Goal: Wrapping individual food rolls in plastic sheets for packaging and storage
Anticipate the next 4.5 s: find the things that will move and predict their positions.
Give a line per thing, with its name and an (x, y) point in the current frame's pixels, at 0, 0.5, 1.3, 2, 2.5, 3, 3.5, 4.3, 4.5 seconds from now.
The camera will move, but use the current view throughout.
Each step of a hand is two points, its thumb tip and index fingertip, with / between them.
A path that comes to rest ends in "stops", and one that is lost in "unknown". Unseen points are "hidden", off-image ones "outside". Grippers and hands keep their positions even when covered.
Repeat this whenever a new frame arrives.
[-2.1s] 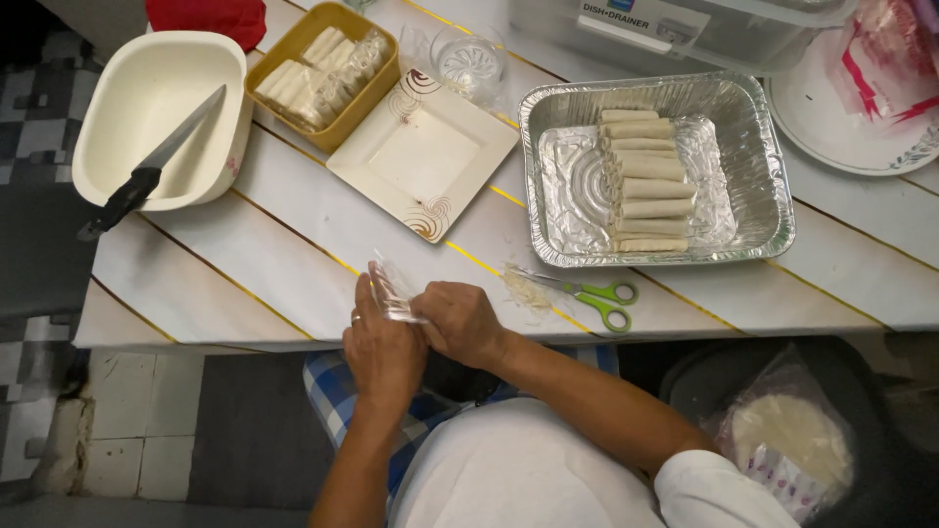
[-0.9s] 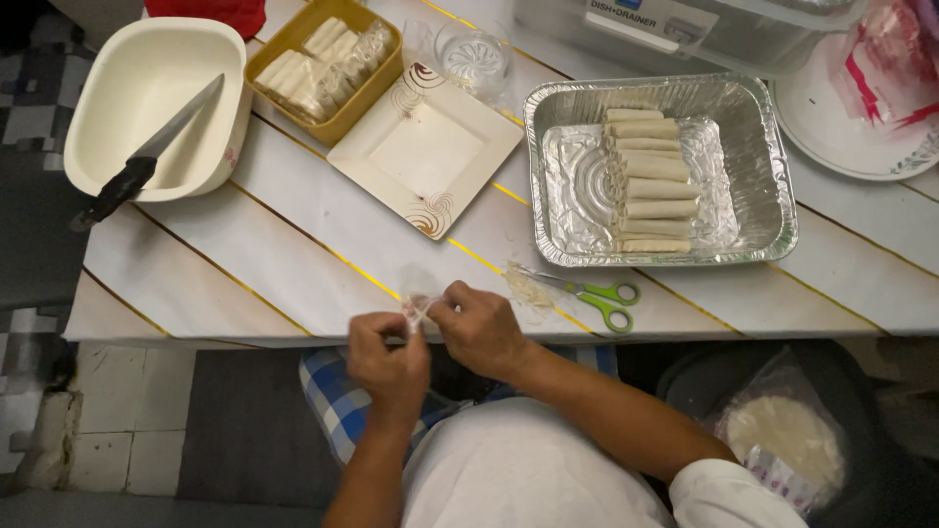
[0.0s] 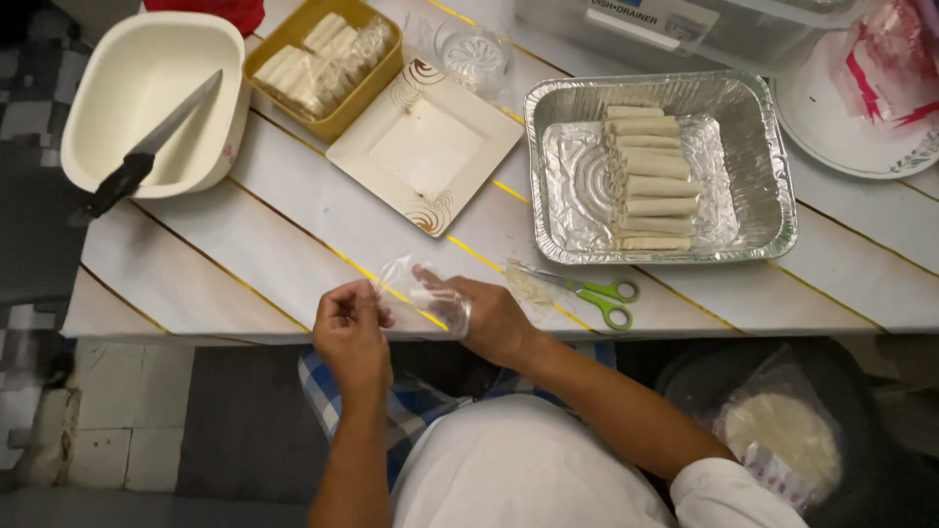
small clear plastic bag: (421, 296) (413, 285) (414, 270) (406, 260) (410, 254) (411, 252) (411, 252) (403, 252) (398, 256)
pale spring roll: (662, 186) (662, 186) (662, 186) (662, 186) (662, 186) (662, 186) (661, 188) (537, 277) (509, 298)
left hand: (363, 285)/(362, 288) (437, 324)/(412, 304) (417, 298)/(410, 297) (402, 278)/(392, 279) (405, 273)/(396, 275) (405, 271)/(396, 273) (405, 270)/(397, 273) (404, 277)/(398, 274) (406, 279)/(397, 274)
right hand: (423, 304)/(418, 282) (422, 328)/(408, 275) (443, 312)/(424, 301) (621, 267)/(624, 234) (729, 186)/(738, 149) (700, 192)/(701, 160) (683, 196)/(684, 171) (628, 249)/(625, 233) (530, 304)/(525, 290)

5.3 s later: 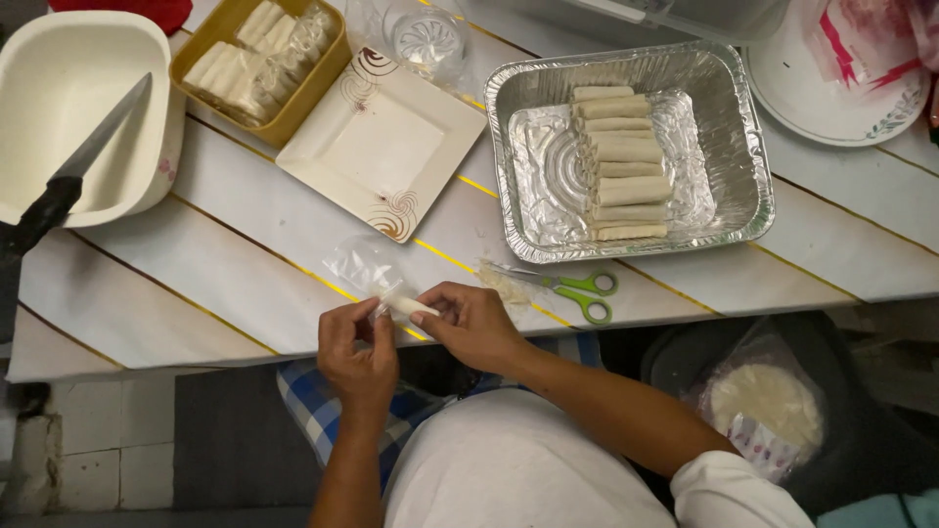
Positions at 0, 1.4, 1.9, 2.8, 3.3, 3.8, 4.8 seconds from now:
small clear plastic bag: (373, 273) (338, 270) (318, 266) (254, 255) (288, 257) (366, 284) (377, 292)
pale spring roll: (409, 307) (351, 285) (341, 287) hidden hidden hidden (384, 295)
left hand: (382, 310)/(376, 299) (362, 315)/(356, 305) (338, 305)/(331, 302) (238, 269)/(228, 233) (266, 269)/(260, 224) (349, 293)/(347, 261) (422, 347)/(399, 335)
right hand: (418, 321)/(419, 307) (374, 310)/(393, 305) (362, 296)/(357, 291) (291, 233)/(270, 230) (319, 245)/(321, 241) (392, 297)/(373, 272) (412, 333)/(425, 336)

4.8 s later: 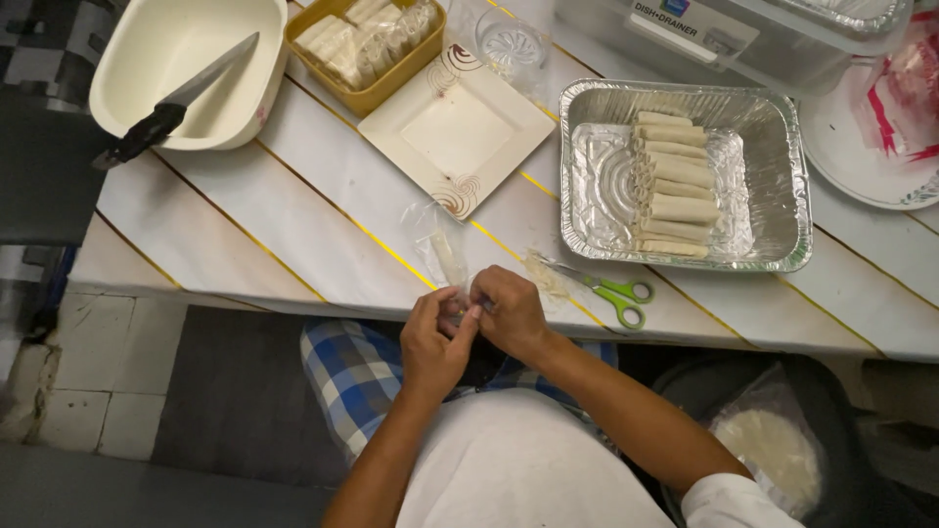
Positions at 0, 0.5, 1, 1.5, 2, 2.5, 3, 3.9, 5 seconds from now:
small clear plastic bag: (442, 252) (441, 262) (444, 277) (449, 280) (411, 294) (384, 287) (381, 227) (406, 216) (440, 263)
pale spring roll: (445, 258) (446, 267) (444, 277) (453, 283) (426, 286) hidden hidden (398, 236) (424, 246)
left hand: (476, 309)/(457, 294) (438, 310)/(436, 311) (456, 330)/(434, 313) (458, 333)/(445, 336) (459, 339)/(445, 342) (413, 321)/(400, 312) (365, 238)/(362, 207) (387, 200)/(385, 181) (451, 279)/(438, 280)
right hand: (463, 298)/(476, 303) (453, 309)/(473, 313) (467, 307)/(469, 282) (467, 326)/(472, 303) (461, 313)/(461, 291) (430, 320)/(433, 301) (395, 226)/(389, 205) (429, 213)/(432, 203) (526, 315)/(531, 284)

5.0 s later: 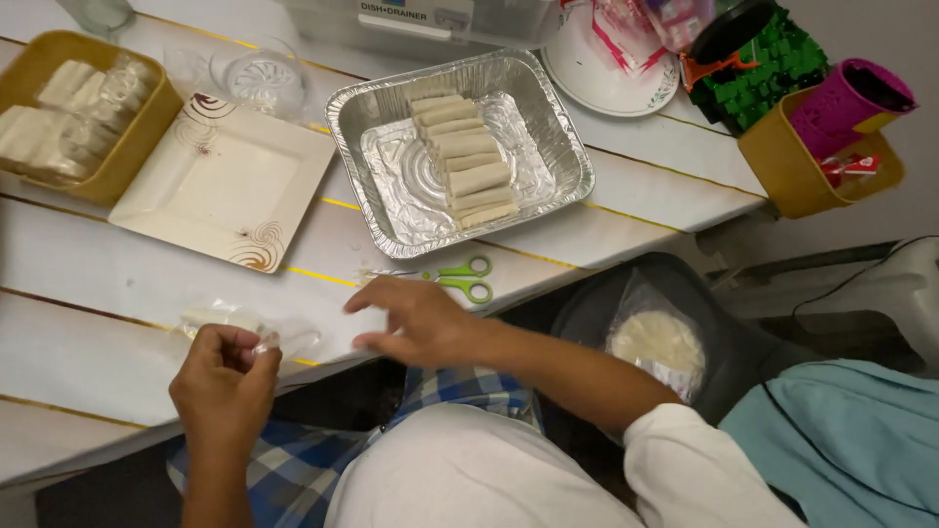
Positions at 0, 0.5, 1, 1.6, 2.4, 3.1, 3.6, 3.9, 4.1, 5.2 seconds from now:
small clear plastic bag: (249, 331) (248, 329) (250, 319) (248, 318) (249, 316) (249, 317) (244, 333) (242, 341) (239, 343) (218, 355)
pale spring roll: (453, 126) (453, 126) (453, 126) (453, 126) (448, 117) (399, 177) (360, 359) (333, 370) (318, 371) (259, 374)
left hand: (270, 341)/(256, 349) (269, 351)/(253, 353) (269, 345)/(256, 351) (270, 340)/(256, 352) (274, 341)/(263, 352) (276, 348)/(264, 353) (295, 377)/(281, 378) (289, 384)/(281, 387) (291, 383)/(286, 387) (265, 399)/(260, 407)
right hand: (357, 344)/(349, 312) (493, 146)/(496, 129) (456, 114)/(448, 102) (454, 123)/(451, 114) (454, 121)/(456, 114) (408, 178)/(397, 175) (374, 366)/(357, 347) (344, 378)/(332, 350) (323, 379)/(317, 348) (289, 393)/(270, 349)

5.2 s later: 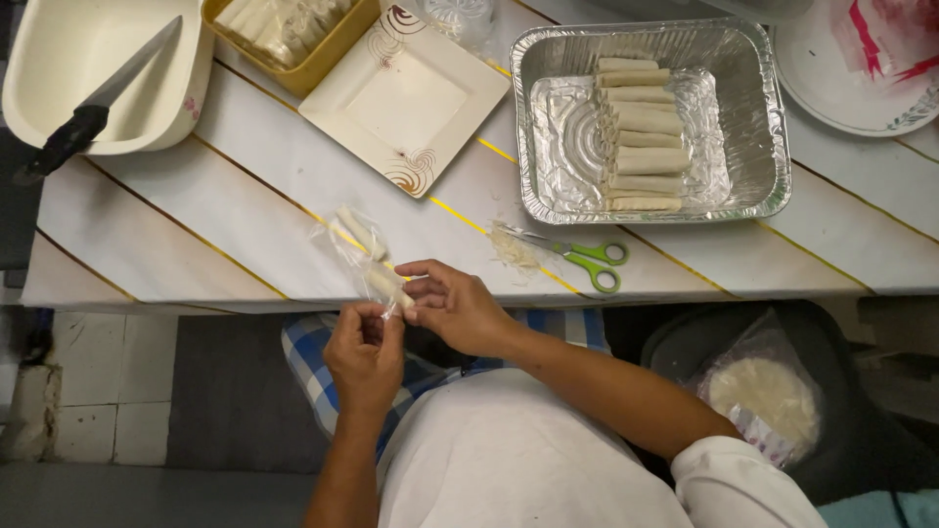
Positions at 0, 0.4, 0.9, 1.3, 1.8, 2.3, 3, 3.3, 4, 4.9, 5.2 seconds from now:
small clear plastic bag: (362, 258) (361, 261) (358, 251) (381, 243) (351, 205) (338, 215) (328, 191) (324, 196) (329, 195) (325, 195) (336, 200)
pale spring roll: (387, 286) (381, 287) (370, 275) (381, 229) (356, 202) (343, 210) (340, 186) (334, 186) (340, 203) hidden hidden
left hand: (390, 311)/(385, 316) (391, 313)/(383, 317) (383, 304)/(378, 302) (361, 232)/(351, 233) (332, 183)/(323, 180) (315, 185)/(312, 187) (312, 182)/(297, 183) (305, 188)/(295, 190) (310, 181)/(301, 178) (319, 181)/(310, 181) (331, 186)/(322, 186)
right hand: (408, 313)/(401, 267) (403, 305)/(399, 267) (392, 301)/(382, 278) (377, 229)/(383, 213) (374, 231)/(349, 177) (367, 233)/(338, 199) (342, 188)/(344, 186) (338, 208)/(339, 181) (334, 172)/(346, 193) (331, 193)/(328, 173) (336, 193)/(333, 177)

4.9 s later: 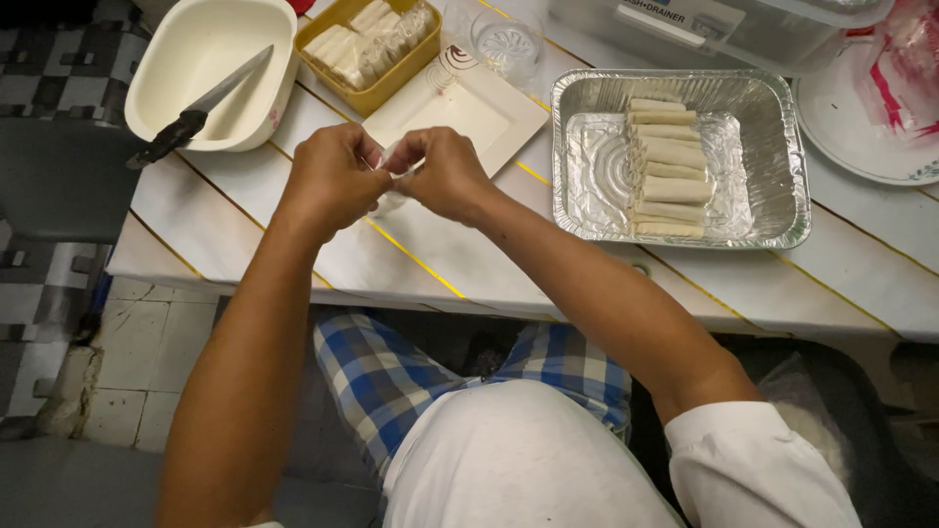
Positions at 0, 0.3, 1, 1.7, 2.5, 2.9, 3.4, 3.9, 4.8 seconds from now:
small clear plastic bag: (389, 188) (396, 194) (424, 197) (410, 196) (428, 227) (427, 239) (437, 256) stops
pale spring roll: hidden hidden hidden (388, 206) (415, 237) (410, 252) (415, 271) (417, 271) (407, 260)
pale spring roll: hidden hidden hidden (403, 197) (414, 226) (415, 237) (424, 258) (429, 256) (425, 250)
left hand: (387, 174)/(380, 173) (395, 180)/(388, 180) (417, 189)/(415, 187) (406, 236)/(388, 177) (391, 267)/(402, 219) (375, 263)/(383, 227) (378, 275)/(383, 243) (390, 262)/(380, 239) (358, 230)/(362, 228)
right hand: (393, 188)/(392, 171) (395, 190)/(395, 176) (447, 201)/(413, 199) (455, 204)/(416, 168) (460, 241)/(444, 223) (466, 250)/(456, 230) (474, 268)/(466, 250) (486, 264)/(475, 245) (478, 276)/(460, 254)

